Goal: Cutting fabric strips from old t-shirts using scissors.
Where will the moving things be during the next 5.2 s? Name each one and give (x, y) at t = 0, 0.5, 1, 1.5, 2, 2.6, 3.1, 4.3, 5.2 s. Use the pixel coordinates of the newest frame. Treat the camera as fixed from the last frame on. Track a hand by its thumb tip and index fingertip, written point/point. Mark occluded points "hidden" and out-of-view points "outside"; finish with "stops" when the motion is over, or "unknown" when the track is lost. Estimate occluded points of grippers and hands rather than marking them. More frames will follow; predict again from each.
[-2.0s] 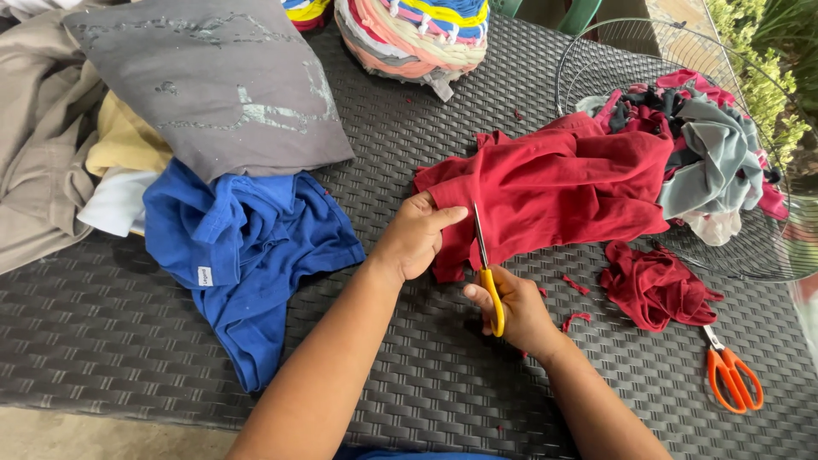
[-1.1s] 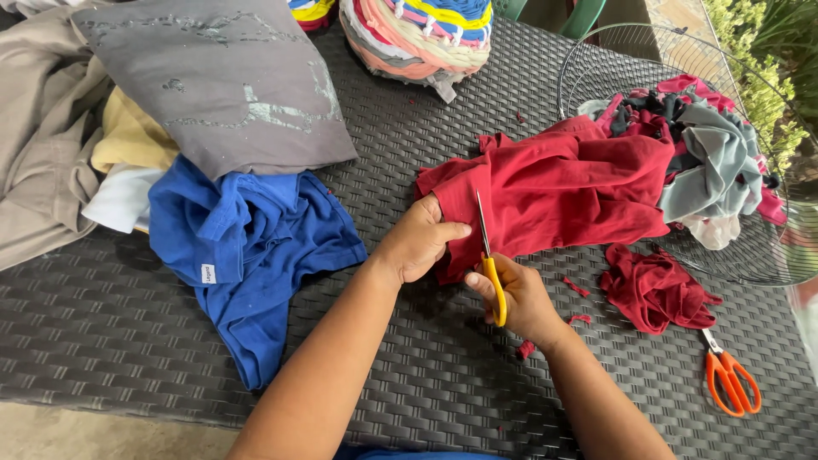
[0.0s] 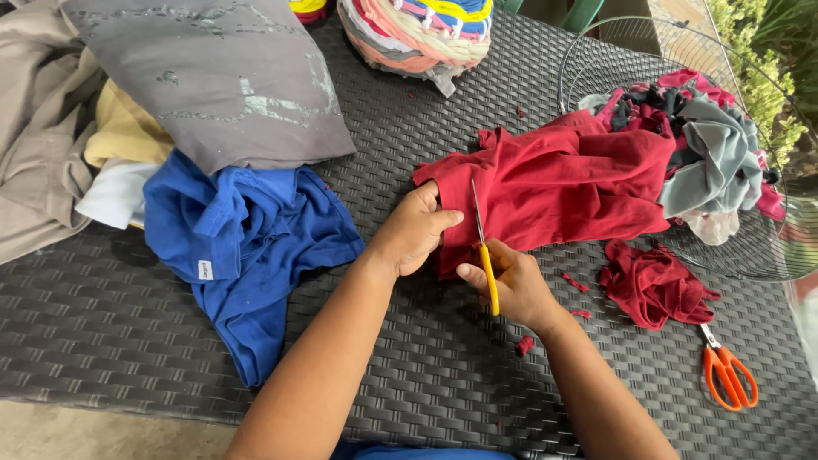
left hand: (466, 216)/(469, 182) (462, 222)/(464, 182) (464, 218)/(464, 188) (466, 221)/(465, 191) (467, 219)/(467, 184) (475, 219)/(469, 194) (472, 223)/(465, 186) (480, 221)/(471, 193) (486, 233)/(474, 197)
right hand: (458, 273)/(476, 272) (466, 272)/(481, 281) (467, 272)/(476, 281) (467, 271)/(476, 279) (461, 270)/(475, 279) (466, 273)/(476, 283) (468, 273)/(476, 286) (470, 261)/(478, 276) (473, 259)/(483, 274)

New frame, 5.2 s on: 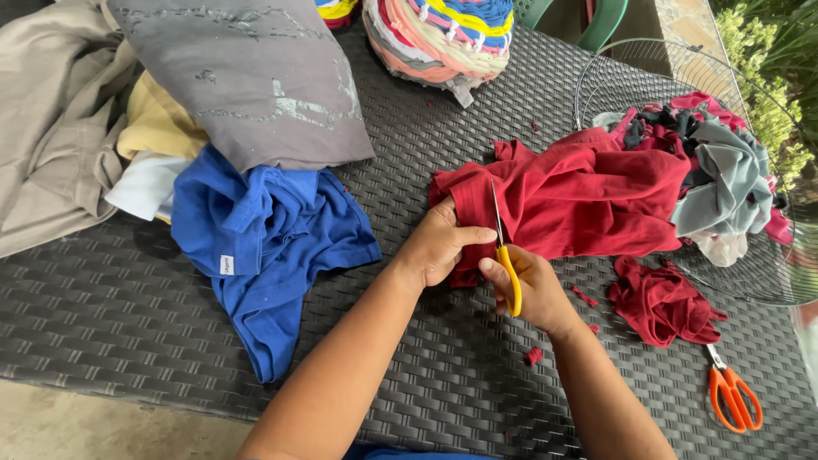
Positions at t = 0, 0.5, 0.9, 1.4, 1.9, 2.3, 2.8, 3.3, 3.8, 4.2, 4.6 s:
yellow-handled scissors: (502, 249) (505, 266) (502, 257) (506, 267) (506, 257) (506, 257) (505, 255) (504, 260) stops
left hand: (498, 239)/(488, 204) (500, 226)/(488, 197) (504, 225)/(487, 192) (496, 202)/(494, 189) (497, 234)/(492, 198) (500, 225)/(494, 189) (494, 229)/(491, 185) (497, 227)/(493, 200) (494, 238)/(489, 199) (501, 243)/(495, 205) (500, 243)/(494, 205)
right hand: (484, 264)/(493, 280) (486, 283)/(495, 296) (483, 273)/(491, 288) (489, 283)/(495, 292) (490, 273)/(490, 279) (488, 275)/(491, 282) (489, 271)/(490, 279) (489, 274)/(494, 290) stops

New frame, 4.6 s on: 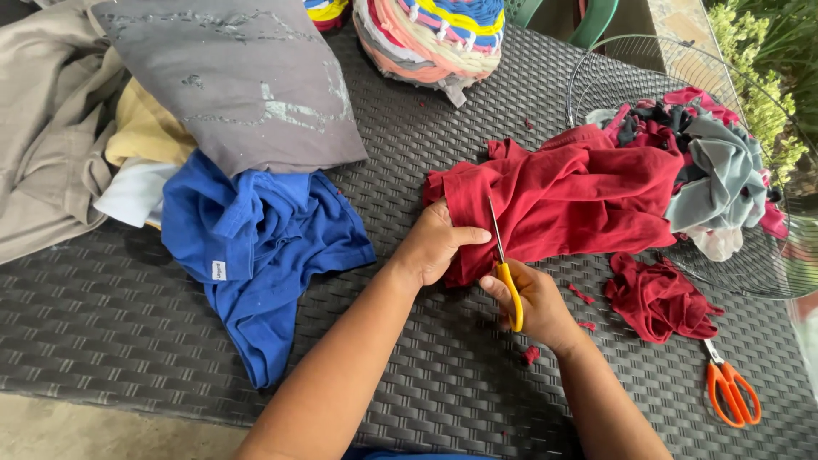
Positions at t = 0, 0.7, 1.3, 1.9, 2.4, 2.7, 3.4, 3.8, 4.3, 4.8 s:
left hand: (495, 244)/(488, 206) (499, 249)/(494, 209) (491, 225)/(483, 201) (502, 247)/(488, 218) (492, 221)/(483, 199) (494, 227)/(488, 201) (493, 231)/(486, 201) (496, 238)/(489, 205) (505, 227)/(500, 201) (500, 230)/(493, 203)

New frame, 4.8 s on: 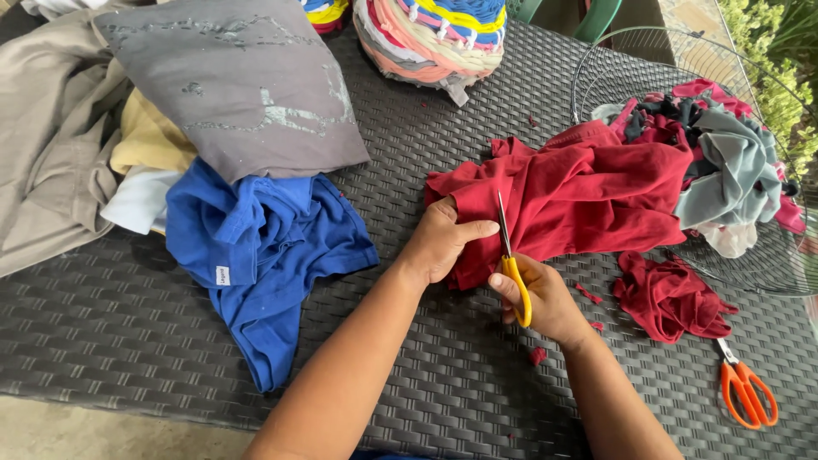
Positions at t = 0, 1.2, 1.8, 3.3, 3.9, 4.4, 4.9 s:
left hand: (501, 232)/(493, 204) (493, 216)/(486, 196) (494, 228)/(487, 201) (499, 230)/(492, 197) (501, 209)/(489, 191) (484, 208)/(475, 186) (495, 219)/(487, 187)

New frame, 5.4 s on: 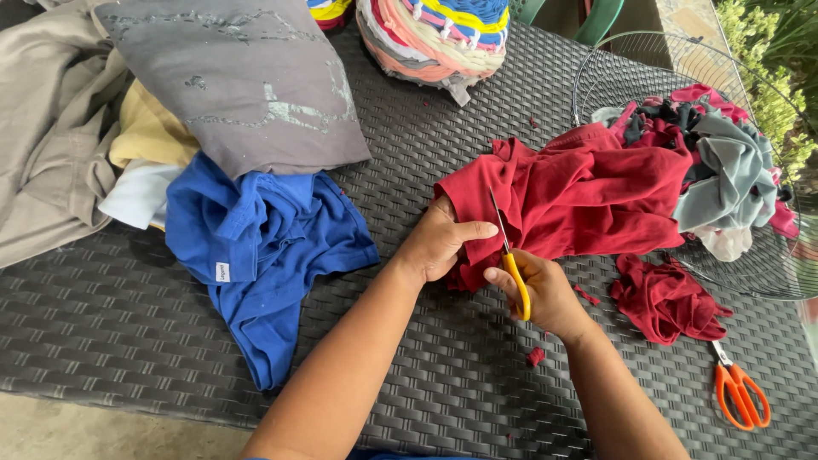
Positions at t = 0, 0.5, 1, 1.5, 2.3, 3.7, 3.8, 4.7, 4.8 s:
left hand: (498, 233)/(491, 199) (495, 219)/(488, 197) (496, 225)/(489, 203) (499, 215)/(490, 201) (504, 230)/(497, 207) (493, 229)/(487, 203) (493, 231)/(487, 203) (489, 227)/(488, 202) (489, 225)/(488, 200)

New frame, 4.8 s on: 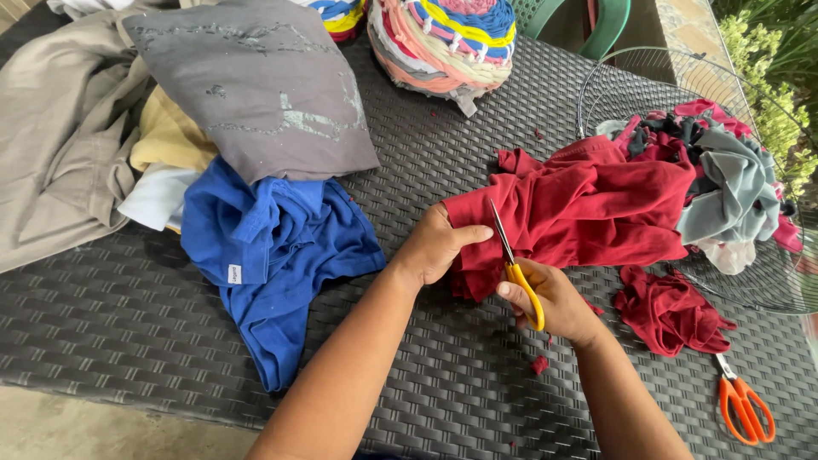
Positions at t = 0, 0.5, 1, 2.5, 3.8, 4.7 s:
yellow-handled scissors: (514, 267) (511, 266) (510, 260) (508, 262) (497, 261) (495, 263)
left hand: (493, 234)/(493, 210) (497, 235)/(492, 209) (503, 243)/(496, 213) (496, 228)/(487, 210) (489, 219)/(483, 201) (478, 225)/(479, 206)
right hand: (498, 289)/(509, 296) (497, 285)/(510, 297) (496, 279)/(511, 291) (494, 284)/(502, 290) (480, 277)/(489, 288) (478, 282)/(492, 290)

